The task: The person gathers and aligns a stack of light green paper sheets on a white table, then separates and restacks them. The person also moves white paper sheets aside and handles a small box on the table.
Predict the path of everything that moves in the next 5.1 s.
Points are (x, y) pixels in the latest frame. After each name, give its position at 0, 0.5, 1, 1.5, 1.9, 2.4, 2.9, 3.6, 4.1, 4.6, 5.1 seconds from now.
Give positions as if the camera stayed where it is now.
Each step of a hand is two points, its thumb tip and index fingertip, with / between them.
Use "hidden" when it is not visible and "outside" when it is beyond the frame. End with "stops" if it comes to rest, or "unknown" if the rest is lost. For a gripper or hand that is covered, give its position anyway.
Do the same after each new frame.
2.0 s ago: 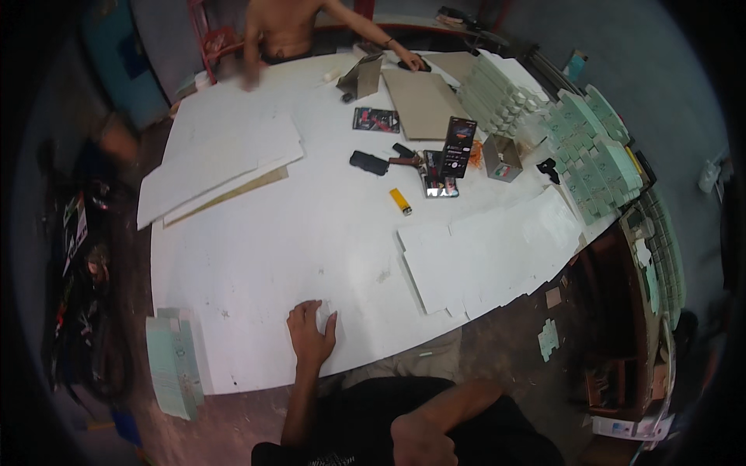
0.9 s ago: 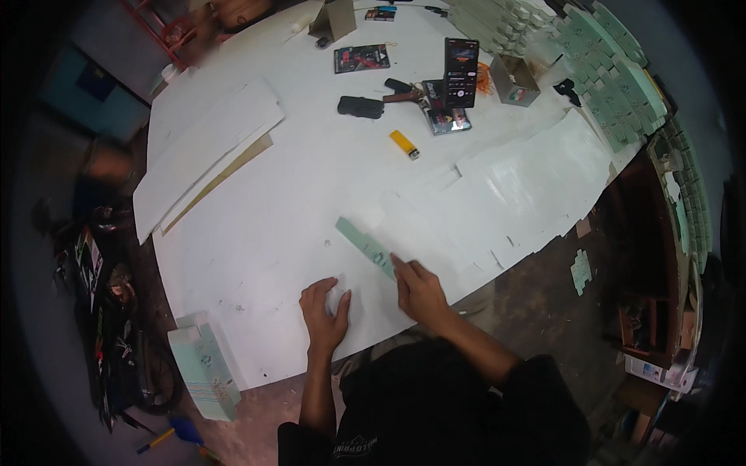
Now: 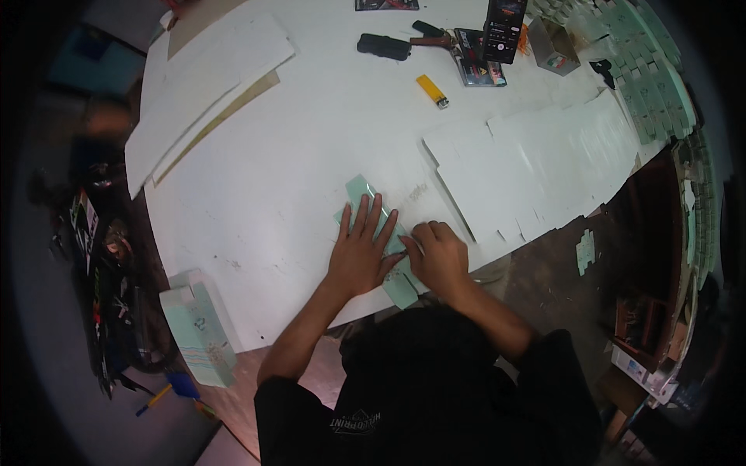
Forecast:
fanned stack of light green carton sheets: hidden hidden (378, 257) (384, 261) (384, 259) (373, 271) (366, 271) (370, 266) (373, 266) (380, 264) (379, 265)
light green carton sheet: hidden (425, 212) (388, 255) (389, 259) (389, 257) hidden hidden hidden hidden hidden hidden
light green carton sheet: hidden hidden hidden (435, 207) (435, 204) (385, 265) (378, 263) hidden hidden hidden hidden
light green carton sheet: hidden hidden hidden hidden hidden (445, 221) (421, 214) (389, 260) (389, 257) hidden hidden
light green carton sheet: hidden hidden hidden hidden hidden hidden hidden hidden (439, 208) (403, 254) hidden
light green carton sheet: hidden hidden hidden hidden hidden hidden hidden hidden hidden (475, 192) (408, 255)
left hand: (400, 258)/(393, 213) (388, 259)/(388, 223) (382, 276)/(398, 234) (415, 279)/(426, 246) (417, 271)/(423, 237) (393, 316)/(409, 257) (391, 276)/(398, 238) (379, 281)/(401, 243) (405, 271)/(415, 243) (414, 294)/(426, 247) (407, 288)/(422, 242)
right hand: (405, 247)/(412, 238) (445, 232)/(448, 203) (409, 242)/(409, 234) (432, 227)/(448, 197) (434, 230)/(444, 203) (436, 237)/(439, 220) (424, 240)/(431, 214) (406, 249)/(406, 227) (437, 225)/(447, 196) (467, 215)/(481, 191) (421, 242)/(426, 226)

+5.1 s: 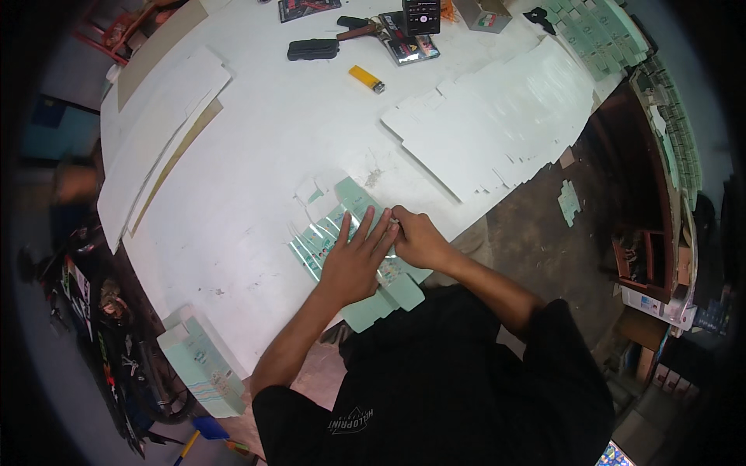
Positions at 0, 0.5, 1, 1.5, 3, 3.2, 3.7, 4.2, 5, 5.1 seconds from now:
light green carton sheet: hidden (416, 180) (380, 237) hidden hidden hidden hidden hidden hidden hidden
light green carton sheet: hidden hidden (440, 162) (392, 240) hidden hidden hidden hidden hidden hidden
light green carton sheet: hidden hidden hidden hidden (455, 156) (457, 151) (409, 225) (388, 236) hidden hidden
light green carton sheet: hidden hidden hidden hidden hidden hidden hidden (425, 178) (384, 240) (383, 239)
light green carton sheet: hidden hidden hidden hidden hidden hidden hidden hidden (439, 152) (427, 164)
left hand: (388, 275)/(390, 226) (401, 257)/(406, 226) (403, 281)/(404, 229) (394, 266)/(412, 225) (404, 279)/(424, 230) (415, 287)/(426, 227) (410, 264)/(415, 217) (408, 251)/(405, 219) (400, 246)/(404, 215) (397, 246)/(409, 208)
right hand: (389, 226)/(391, 210) (417, 198)/(422, 169) (429, 202)/(435, 176) (406, 221)/(405, 208) (430, 210)/(438, 186) (463, 180)/(471, 150) (417, 217)/(414, 197) (438, 188)/(438, 164) (446, 182)/(451, 154) (436, 200)/(436, 174)

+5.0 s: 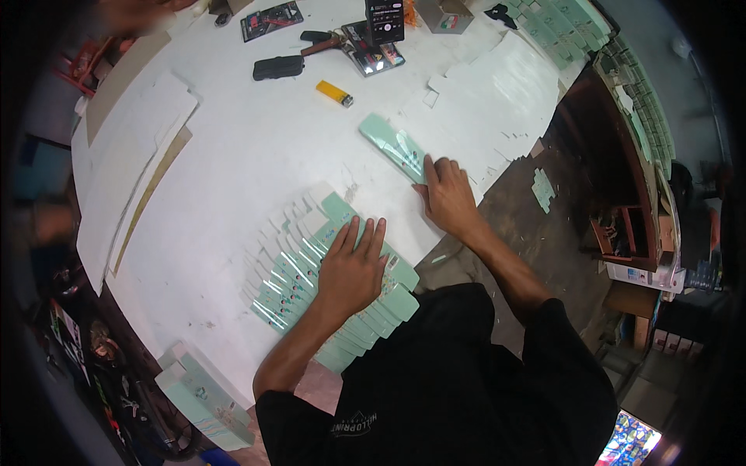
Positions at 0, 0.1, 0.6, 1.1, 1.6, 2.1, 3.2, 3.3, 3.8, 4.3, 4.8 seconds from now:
fanned stack of light green carton sheets: (333, 277) (332, 276) (336, 276) (338, 272) (343, 269) stops
light green carton sheet: (414, 161) (403, 174) (376, 245) hidden hidden hidden hidden hidden hidden hidden hidden
light green carton sheet: hidden hidden (431, 167) (384, 244) (383, 237) hidden hidden hidden hidden hidden hidden
light green carton sheet: hidden hidden hidden hidden (420, 171) (391, 234) hidden hidden hidden hidden hidden
light green carton sheet: hidden hidden hidden hidden hidden (434, 164) (389, 236) (390, 235) hidden hidden hidden
light green carton sheet: hidden hidden hidden hidden hidden hidden (417, 152) (424, 154) (394, 233) hidden hidden
light green carton sheet: hidden hidden hidden hidden hidden hidden hidden hidden (459, 140) (400, 218) (384, 236)
left hand: (385, 258)/(385, 227) (382, 259)/(390, 220) (405, 274)/(404, 233) (380, 278)/(404, 233) (404, 253)/(409, 221) (419, 264)/(417, 227) (408, 251)/(406, 215) (408, 249)/(410, 212) (421, 279)/(419, 231) (397, 249)/(413, 213) (405, 250)/(401, 222)
right hand: (423, 189)/(426, 161) (416, 209)/(412, 183) (451, 180)/(449, 154) (403, 226)/(402, 213) (424, 189)/(427, 164) (456, 180)/(456, 152) (422, 181)/(421, 147) (429, 176)/(426, 150) (471, 158)/(471, 142) (413, 214)/(401, 202) (436, 179)/(435, 150)

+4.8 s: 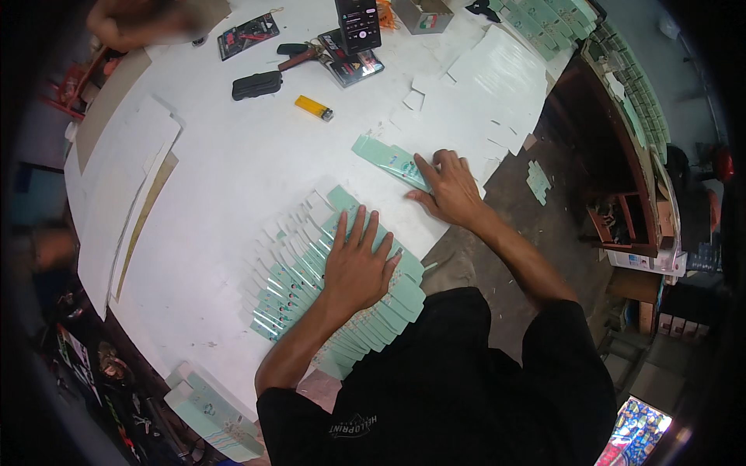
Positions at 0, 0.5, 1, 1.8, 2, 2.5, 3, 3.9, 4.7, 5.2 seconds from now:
light green carton sheet: (414, 167) (378, 239) hidden hidden hidden hidden hidden hidden hidden hidden
light green carton sheet: hidden (440, 140) (392, 208) hidden hidden hidden hidden hidden hidden hidden
light green carton sheet: hidden hidden hidden (392, 221) (380, 249) (370, 250) hidden hidden hidden hidden
light green carton sheet: hidden hidden hidden hidden hidden (432, 153) (388, 246) hidden hidden hidden
light green carton sheet: hidden hidden hidden hidden hidden hidden hidden hidden (382, 233) (368, 255)
left hand: (395, 260)/(388, 232) (405, 287)/(406, 235) (388, 258)/(401, 222) (387, 270)/(399, 227) (393, 285)/(402, 235) (396, 262)/(387, 229) (392, 278)/(401, 232) (389, 281)/(399, 229) (416, 278)/(396, 223) (398, 272)/(393, 236)
right hand: (422, 185)/(418, 156) (444, 168)/(446, 141) (405, 203)/(399, 190) (401, 219)/(395, 205) (418, 198)/(414, 189) (443, 170)/(437, 148) (397, 232)/(393, 225) (408, 206)/(407, 199) (397, 228)/(380, 212) (421, 197)/(414, 174)

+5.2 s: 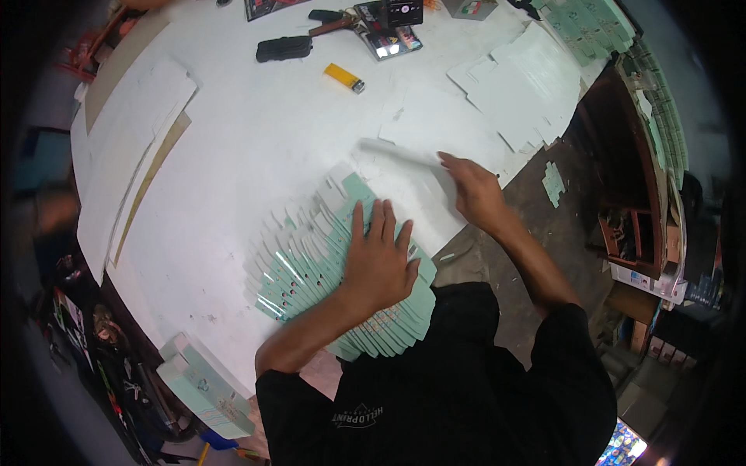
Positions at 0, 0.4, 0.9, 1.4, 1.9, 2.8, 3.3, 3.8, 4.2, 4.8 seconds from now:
fanned stack of light green carton sheets: (347, 270) (347, 270) (349, 271) (325, 275) (335, 275) (353, 266) stops
light green carton sheet: (417, 177) (425, 166) (392, 228) hidden hidden hidden hidden hidden hidden hidden
light green carton sheet: hidden hidden hidden hidden hidden (494, 108) (445, 132) (391, 226) hidden hidden
light green carton sheet: hidden hidden hidden hidden hidden hidden hidden (489, 113) (434, 150) (389, 222)
left hand: (414, 260)/(413, 221) (412, 250)/(417, 211) (433, 278)/(401, 206) (359, 215)/(343, 193) (359, 207)/(349, 190) (395, 234)/(388, 188) (389, 228)/(399, 207) (420, 274)/(418, 213) (410, 238)/(411, 199) (418, 242)/(418, 210)
right hand: (446, 184)/(441, 160) (434, 187)/(433, 167) (424, 260)/(417, 241) (350, 289)/(343, 207) (348, 294)/(333, 226) (452, 164)/(463, 136) (441, 156)/(454, 132) (496, 136)/(500, 105) (440, 174)/(444, 144) (447, 175)/(450, 145)

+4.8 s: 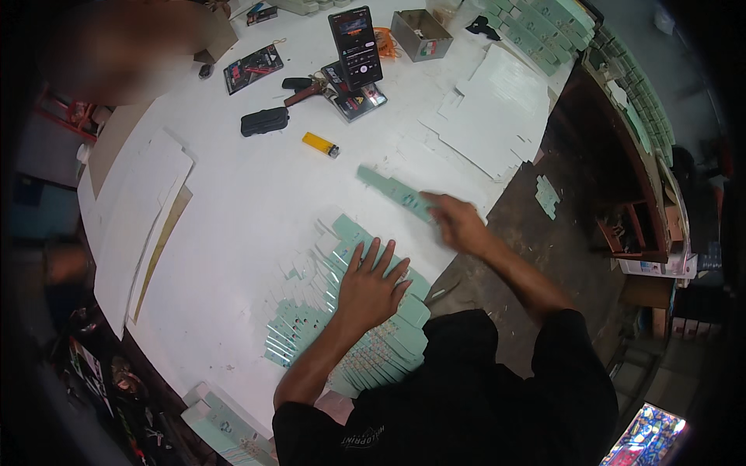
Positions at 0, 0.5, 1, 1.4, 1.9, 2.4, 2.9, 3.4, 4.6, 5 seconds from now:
light green carton sheet: (410, 198) (383, 263) hidden hidden hidden hidden hidden hidden hidden hidden
light green carton sheet: hidden hidden (406, 195) (389, 260) hidden hidden hidden hidden hidden hidden
light green carton sheet: hidden hidden hidden (465, 139) (392, 263) (384, 268) hidden hidden hidden hidden
light green carton sheet: hidden hidden hidden hidden hidden (411, 199) (398, 267) (390, 268) hidden hidden
light green carton sheet: hidden hidden hidden hidden hidden hidden hidden hidden (411, 202) (399, 268)
left hand: (407, 285)/(404, 256) (403, 305)/(402, 249) (399, 281)/(404, 248) (416, 298)/(404, 248) (398, 290)/(400, 246) (404, 282)/(400, 247) (392, 294)/(407, 247) (413, 286)/(397, 250) (410, 290)/(404, 250) (390, 295)/(413, 244)
right hand: (427, 218)/(425, 189) (436, 205)/(433, 197) (419, 217)/(414, 202) (475, 157)/(476, 137) (405, 256)/(398, 254) (425, 200)/(421, 184) (399, 259)/(402, 258) (481, 154)/(485, 135) (428, 211)/(423, 191) (399, 255)/(410, 264)

